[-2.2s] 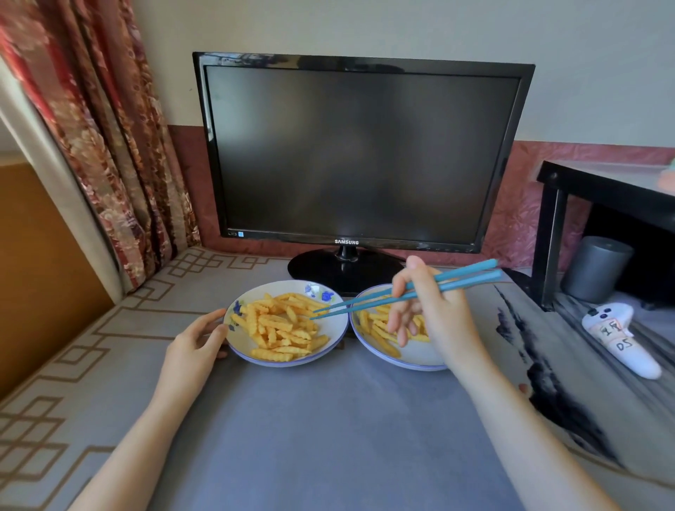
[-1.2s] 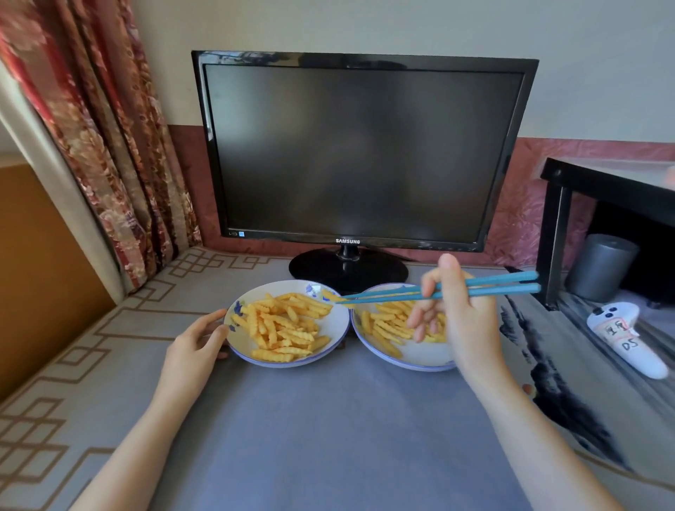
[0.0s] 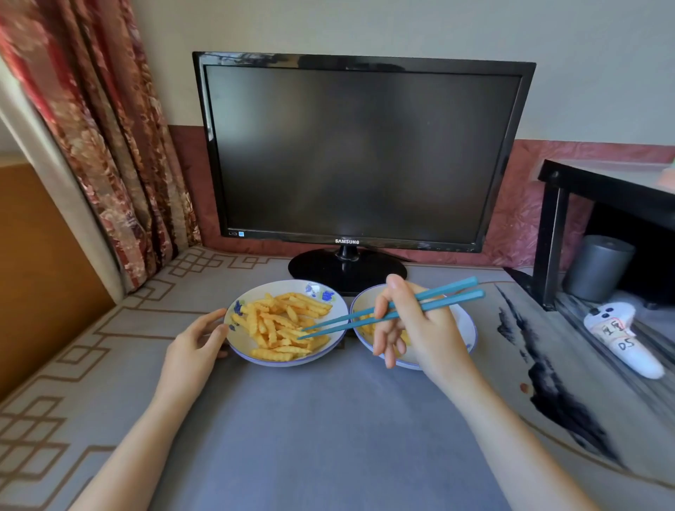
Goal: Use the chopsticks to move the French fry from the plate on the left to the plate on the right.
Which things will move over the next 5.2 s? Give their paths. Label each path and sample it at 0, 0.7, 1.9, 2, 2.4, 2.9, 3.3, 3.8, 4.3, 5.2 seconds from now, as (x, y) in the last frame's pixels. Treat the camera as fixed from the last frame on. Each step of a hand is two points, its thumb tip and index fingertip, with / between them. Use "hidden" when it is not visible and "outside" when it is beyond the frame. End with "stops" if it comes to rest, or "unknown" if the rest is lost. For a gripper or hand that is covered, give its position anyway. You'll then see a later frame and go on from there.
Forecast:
blue chopsticks: (392, 311) (390, 320) (412, 303) (393, 310) (407, 312) (497, 320) (474, 305) (352, 305) (428, 295) (473, 305)
crinkle-cut French fry: hidden hidden hidden hidden (300, 334) (387, 327) hidden hidden hidden hidden
crinkle-cut French fry: hidden hidden hidden hidden hidden hidden hidden (276, 319) (325, 299) hidden
right hand: (391, 277)/(381, 318) (388, 286)/(378, 330) (415, 271)/(403, 308) (392, 276)/(382, 316) (411, 273)/(399, 321) (503, 288)/(487, 324) (483, 273)/(464, 309) (352, 273)/(342, 310) (436, 263)/(418, 301) (479, 272)/(463, 307)

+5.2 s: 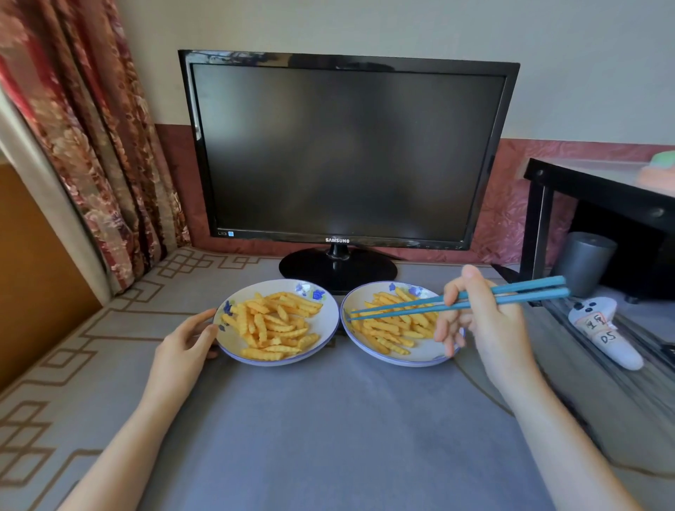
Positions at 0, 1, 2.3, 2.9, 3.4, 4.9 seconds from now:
blue chopsticks: (460, 301) (341, 313) (471, 300) (353, 292) (390, 286) (361, 303)
crinkle-cut French fry: hidden hidden hidden (272, 315) (297, 300) hidden
right hand: (466, 269)/(451, 304) (334, 284)/(329, 321) (481, 269)/(462, 302) (353, 262)/(344, 295) (398, 254)/(384, 291) (369, 269)/(352, 305)

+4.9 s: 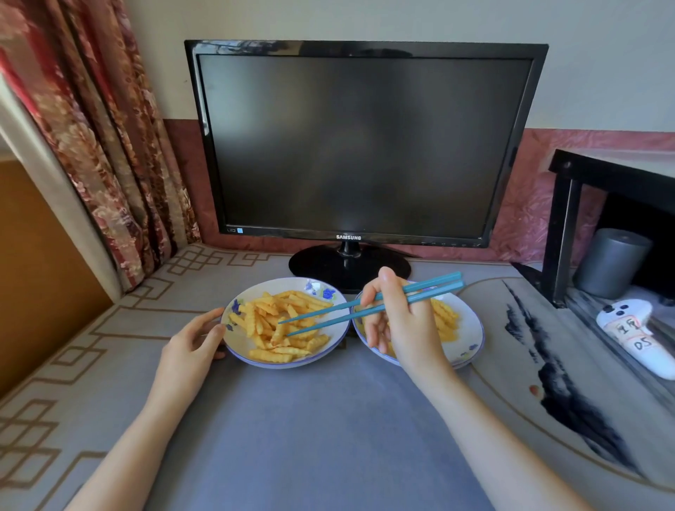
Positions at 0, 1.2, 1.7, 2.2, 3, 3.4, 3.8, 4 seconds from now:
blue chopsticks: (373, 306) (452, 279) (469, 271) (373, 309) (398, 293) (479, 269) (461, 270) (405, 288)
crinkle-cut French fry: (281, 331) (370, 300) hidden hidden hidden hidden hidden hidden
short French fry: hidden hidden hidden (271, 344) (292, 319) (379, 287) hidden hidden
right hand: (382, 269)/(363, 307) (459, 245)/(441, 280) (474, 241)/(455, 272) (378, 271)/(368, 312) (405, 254)/(393, 299) (488, 239)/(466, 272) (464, 241)/(447, 273) (408, 256)/(394, 293)

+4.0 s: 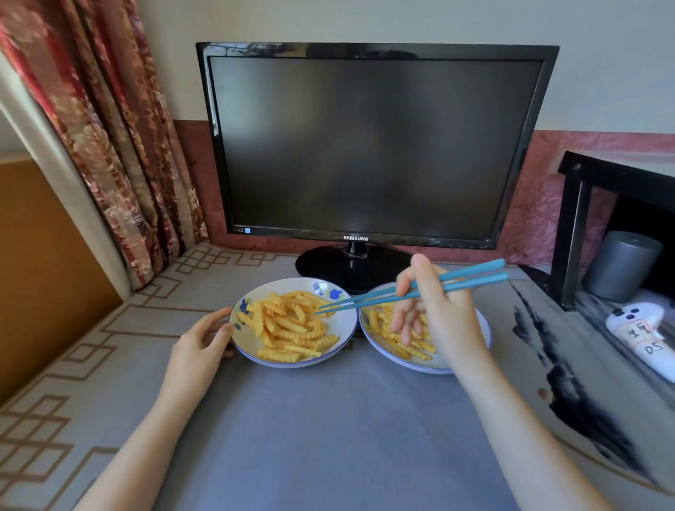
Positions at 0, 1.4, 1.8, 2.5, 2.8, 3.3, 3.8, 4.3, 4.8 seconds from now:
blue chopsticks: (413, 290) (397, 299) (392, 299) (420, 290) (486, 269) (485, 271) (369, 304) (356, 308) (439, 280)
crinkle-cut French fry: hidden (306, 320) (307, 326) (330, 310) (376, 280) (392, 299) hidden hidden hidden
crinkle-cut French fry: hidden hidden hidden hidden hidden hidden (274, 316) (277, 320) (342, 289)
right hand: (417, 258)/(402, 294) (403, 266)/(387, 307) (394, 266)/(382, 304) (427, 253)/(410, 295) (494, 235)/(470, 273) (491, 241)/(468, 272) (371, 273)/(359, 310) (356, 276)/(344, 314) (444, 246)/(425, 283)

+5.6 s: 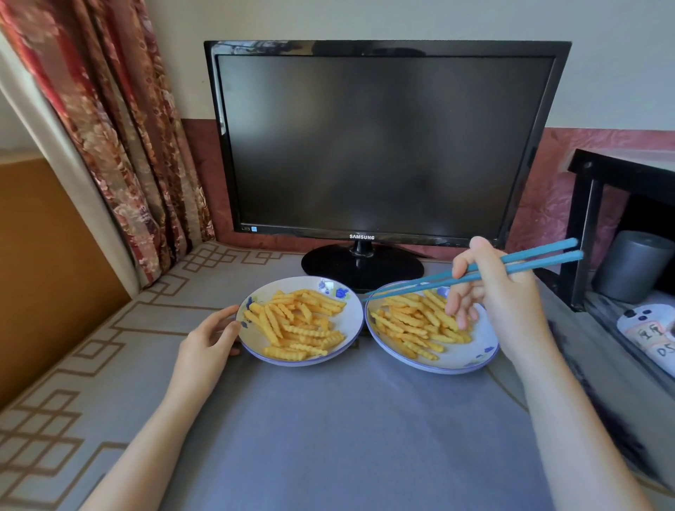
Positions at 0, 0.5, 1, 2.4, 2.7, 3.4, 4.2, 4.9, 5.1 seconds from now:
blue chopsticks: (472, 274) (398, 306) (493, 269) (420, 297) (415, 299) (482, 278) (477, 273) (417, 298) (483, 271)
long crinkle-cut French fry: (305, 331) (304, 332) (369, 279) hidden hidden hidden hidden hidden hidden
crinkle-cut French fry: hidden (333, 341) (333, 341) (331, 340) (326, 339) (385, 307) hidden hidden hidden
crinkle-cut French fry: hidden hidden hidden hidden hidden (316, 341) (316, 341) (324, 337) (362, 281)
right hand: (473, 241)/(458, 277) (393, 272)/(387, 312) (499, 235)/(480, 272) (418, 261)/(408, 299) (415, 263)/(406, 303) (487, 246)/(471, 279) (478, 241)/(459, 277) (420, 261)/(412, 304) (489, 237)/(472, 274)

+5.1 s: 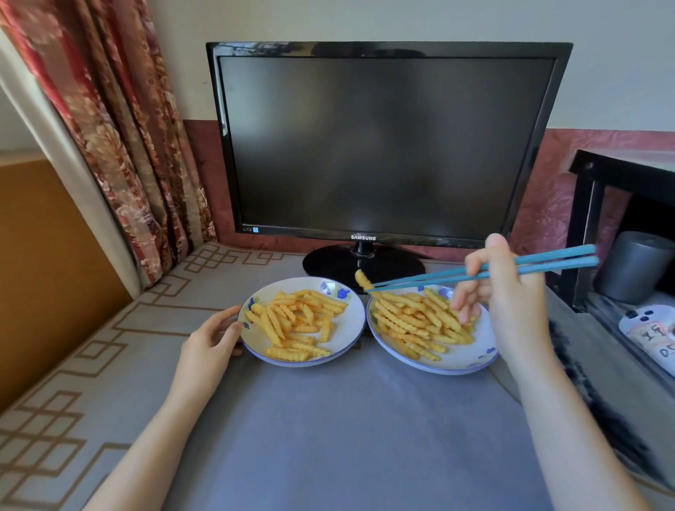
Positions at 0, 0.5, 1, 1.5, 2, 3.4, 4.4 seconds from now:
blue chopsticks: (485, 272) (500, 275) (503, 273) (422, 296) (403, 311) (491, 271) (404, 309)
right hand: (491, 237)/(474, 275) (509, 244)/(488, 275) (511, 241)/(487, 273) (423, 260)/(415, 298) (399, 274)/(395, 315) (498, 239)/(476, 272) (399, 275)/(391, 317)

